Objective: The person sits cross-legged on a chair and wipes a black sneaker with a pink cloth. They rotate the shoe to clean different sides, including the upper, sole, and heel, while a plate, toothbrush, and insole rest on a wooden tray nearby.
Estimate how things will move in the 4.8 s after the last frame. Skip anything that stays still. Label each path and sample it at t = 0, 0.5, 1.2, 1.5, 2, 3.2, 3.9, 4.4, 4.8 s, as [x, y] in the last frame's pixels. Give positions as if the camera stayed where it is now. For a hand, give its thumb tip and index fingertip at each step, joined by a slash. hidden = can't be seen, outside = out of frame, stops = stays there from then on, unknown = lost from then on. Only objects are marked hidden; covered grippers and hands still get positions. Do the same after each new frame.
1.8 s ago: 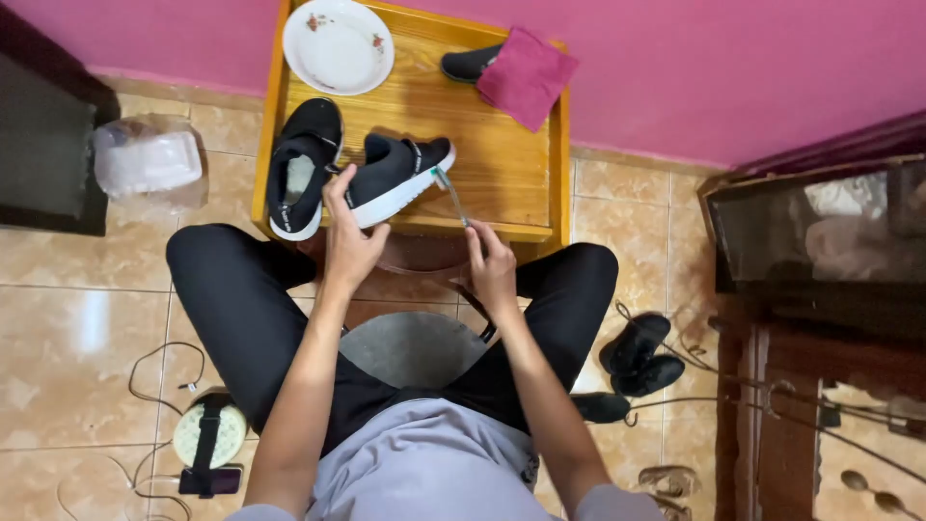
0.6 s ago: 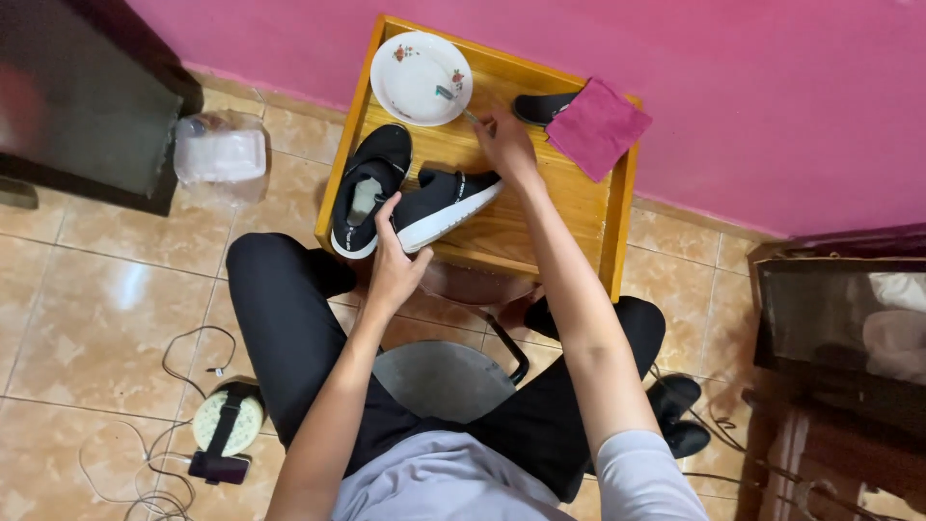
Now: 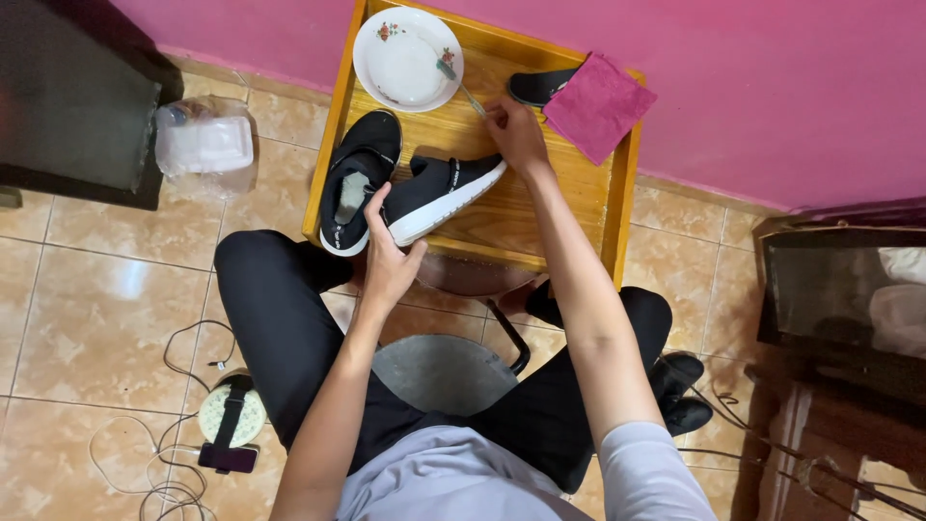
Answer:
black sneaker with white sole: [438, 195] [443, 191] [446, 195] [461, 214] [451, 210] [470, 209] stops
pink cloth: [598, 106] [598, 106] [602, 153] [576, 207] [539, 190] [466, 268] [484, 250] [466, 271] [476, 269]
left hand: [422, 242]/[387, 180] [419, 237]/[386, 184] [422, 244]/[394, 185] [441, 264]/[429, 208] [432, 257]/[409, 203] [457, 261]/[433, 208] [464, 265]/[448, 217] [465, 268]/[448, 207] [470, 264]/[454, 209]
right hand: [485, 121]/[483, 109] [542, 97]/[545, 83] [619, 175]/[632, 167] [576, 208]/[595, 189] [523, 204]/[524, 165] [462, 308]/[458, 265] [494, 270]/[486, 234] [464, 277]/[455, 258] [478, 272]/[469, 251]

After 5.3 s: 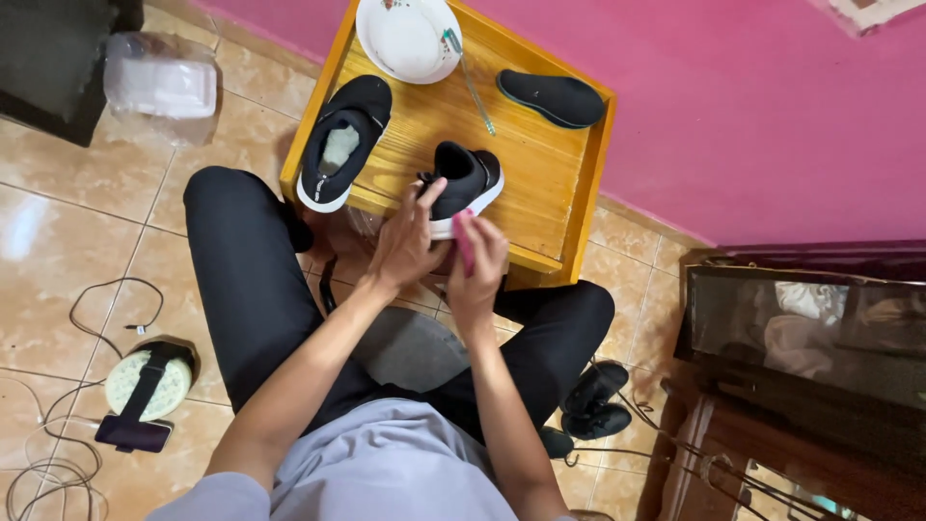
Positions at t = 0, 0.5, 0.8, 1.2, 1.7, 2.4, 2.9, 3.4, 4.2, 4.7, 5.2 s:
black sneaker with white sole: [462, 184] [463, 178] [466, 180] [462, 181] [456, 179] [450, 178] [451, 177] [445, 168] [454, 172] stops
pink cloth: [463, 236] [448, 236] [463, 234] [478, 221] [461, 227] [483, 218] [521, 197] [527, 193] [528, 200] [508, 195] [468, 221]
left hand: [457, 236]/[448, 175] [447, 235]/[441, 176] [450, 233]/[448, 175] [451, 235]/[442, 178] [441, 231]/[428, 172] [426, 221]/[413, 159] [420, 217]/[414, 156] [411, 210]/[400, 150] [417, 213]/[414, 156] [429, 212]/[415, 151] [435, 224]/[423, 168]
right hand: [463, 238]/[459, 215] [445, 246]/[437, 218] [456, 241]/[444, 216] [477, 232]/[462, 208] [454, 241]/[440, 217] [467, 228]/[465, 195] [495, 185]/[488, 165] [511, 173]/[500, 154] [512, 165]/[505, 145] [496, 195]/[505, 163] [468, 229]/[470, 193]

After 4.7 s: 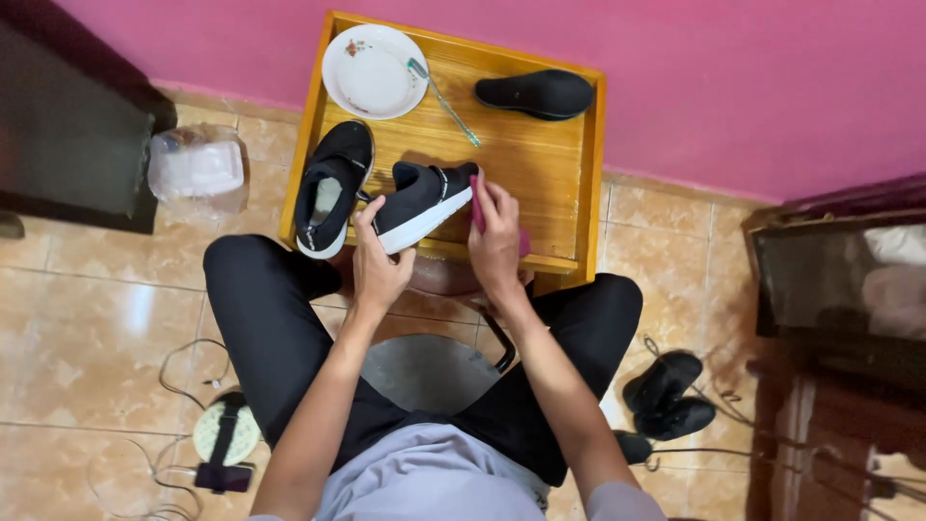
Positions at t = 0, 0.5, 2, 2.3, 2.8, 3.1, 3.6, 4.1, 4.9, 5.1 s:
black sneaker with white sole: [424, 204] [433, 206] [440, 213] [442, 212] [429, 207] [433, 196] [436, 198] [428, 201] [423, 210] [421, 209]
pink cloth: [488, 211] [446, 247] [430, 280] [436, 273] [500, 249] [419, 242] [433, 243] [429, 239] [479, 192] [486, 179]
left hand: [409, 245]/[380, 192] [425, 254]/[398, 203] [436, 262]/[420, 214] [439, 265]/[423, 213] [426, 258]/[403, 203] [425, 263]/[403, 205] [433, 264]/[416, 205] [424, 263]/[401, 200] [414, 258]/[393, 201] [408, 256]/[385, 198]
right hand: [477, 213]/[476, 181] [450, 254]/[439, 220] [426, 288]/[412, 262] [437, 280]/[423, 258] [537, 233]/[539, 225] [403, 290]/[394, 259] [428, 278]/[421, 242] [429, 283]/[410, 251] [484, 201]/[469, 172] [486, 185]/[477, 166]

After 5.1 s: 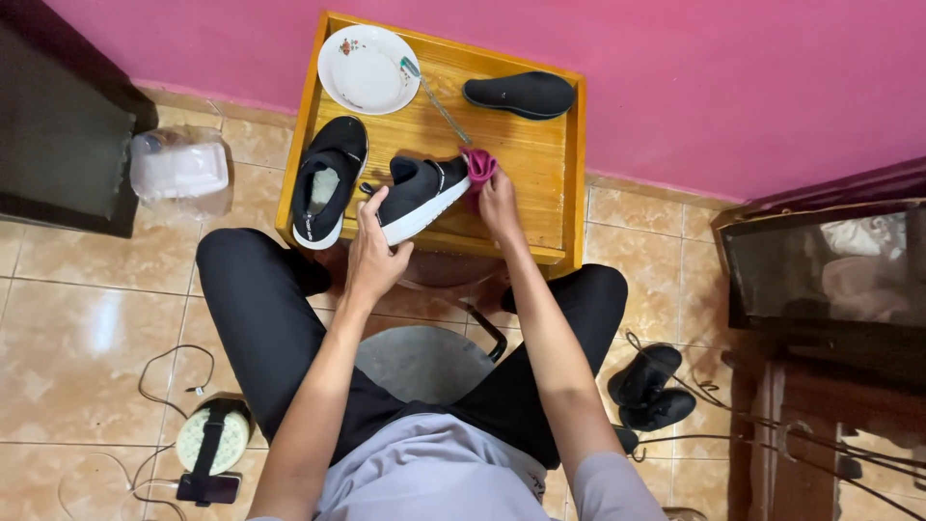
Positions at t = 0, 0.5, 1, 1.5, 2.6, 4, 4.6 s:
pink cloth: [479, 169] [461, 240] [479, 175] [477, 175] [455, 219] [447, 212] [440, 209]
left hand: [408, 242]/[385, 185] [407, 236]/[377, 179] [398, 234]/[375, 178] [395, 238]/[386, 182] [437, 252]/[425, 195] [440, 254]/[422, 195] [425, 254]/[410, 193]
right hand: [480, 176]/[471, 158] [491, 249]/[490, 228] [473, 215]/[480, 173] [484, 198]/[470, 173] [461, 267]/[455, 219] [461, 255]/[437, 220] [454, 248]/[425, 219]

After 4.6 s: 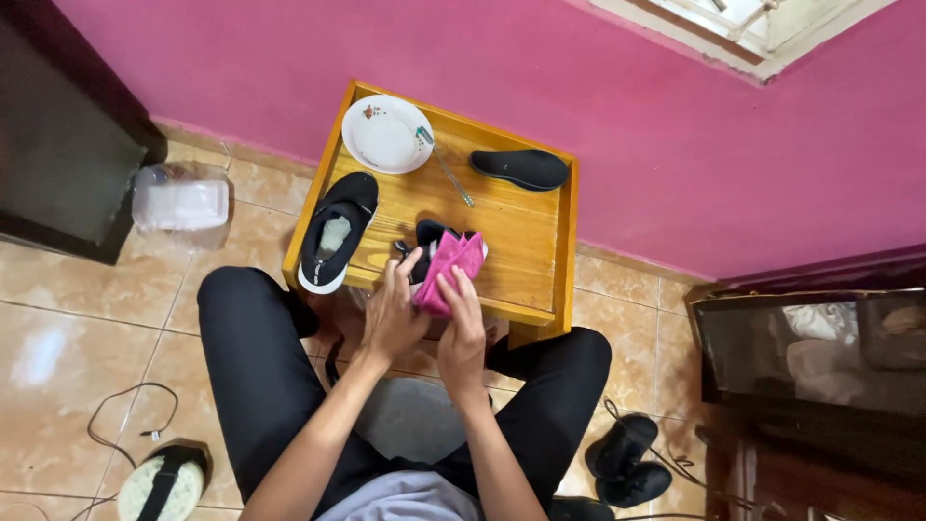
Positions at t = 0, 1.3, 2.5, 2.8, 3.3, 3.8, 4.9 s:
pink cloth: [451, 269] [549, 245] [494, 252] [496, 247] [481, 263] [459, 278] [527, 303]
left hand: [427, 310]/[420, 252] [394, 287]/[375, 234] [403, 295]/[395, 246] [412, 296]/[403, 246] [423, 300]/[415, 251] stops
right hand: [461, 307]/[437, 277] [554, 251]/[564, 242] [493, 286]/[488, 250] [490, 281]/[494, 244] [477, 303]/[474, 271] [457, 329]/[458, 283] [551, 267]/[557, 266]

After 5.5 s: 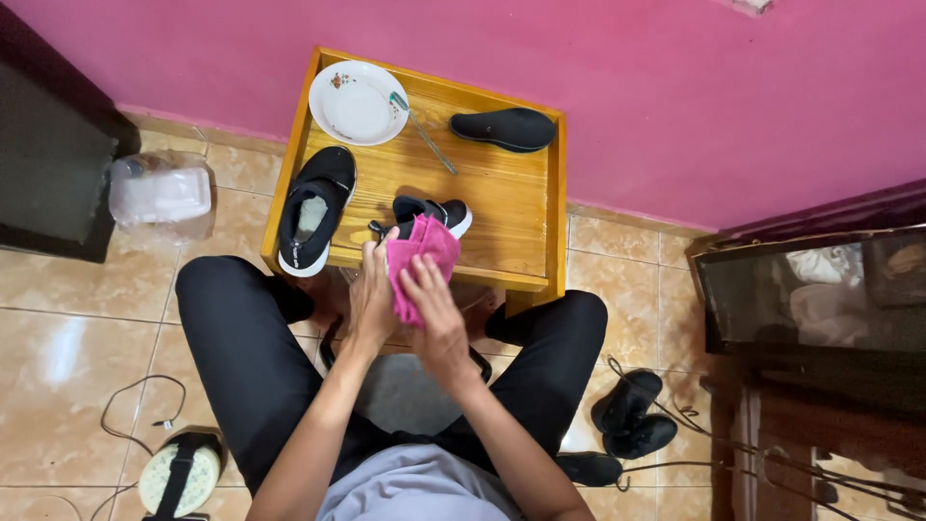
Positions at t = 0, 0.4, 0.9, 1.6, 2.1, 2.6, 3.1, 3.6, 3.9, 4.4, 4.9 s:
black sneaker with white sole: [427, 221] [425, 231] [424, 226] [422, 225] [416, 235] [412, 233] [405, 234] [404, 235] [409, 232] [417, 242] [416, 245]
pink cloth: [421, 262] [445, 252] [441, 256] [426, 262] [461, 231] [468, 220] [449, 241] [456, 227] [469, 226] [523, 217] [527, 216]
left hand: [407, 282]/[394, 231] [427, 282]/[409, 231] [418, 278]/[408, 230] [408, 272]/[401, 231] [408, 280]/[393, 228] [393, 279]/[374, 227] [398, 272]/[377, 224] [392, 276]/[371, 224] [385, 275]/[364, 222] [389, 278]/[374, 222] [435, 274]/[456, 238]
right hand: [418, 301]/[401, 274] [450, 287]/[432, 252] [436, 296]/[420, 267] [423, 300]/[400, 274] [459, 259]/[445, 231] [466, 211]/[446, 198] [440, 291]/[431, 236] [459, 266]/[438, 225] [472, 223]/[459, 194] [538, 215]/[541, 203] [538, 215]/[538, 195]

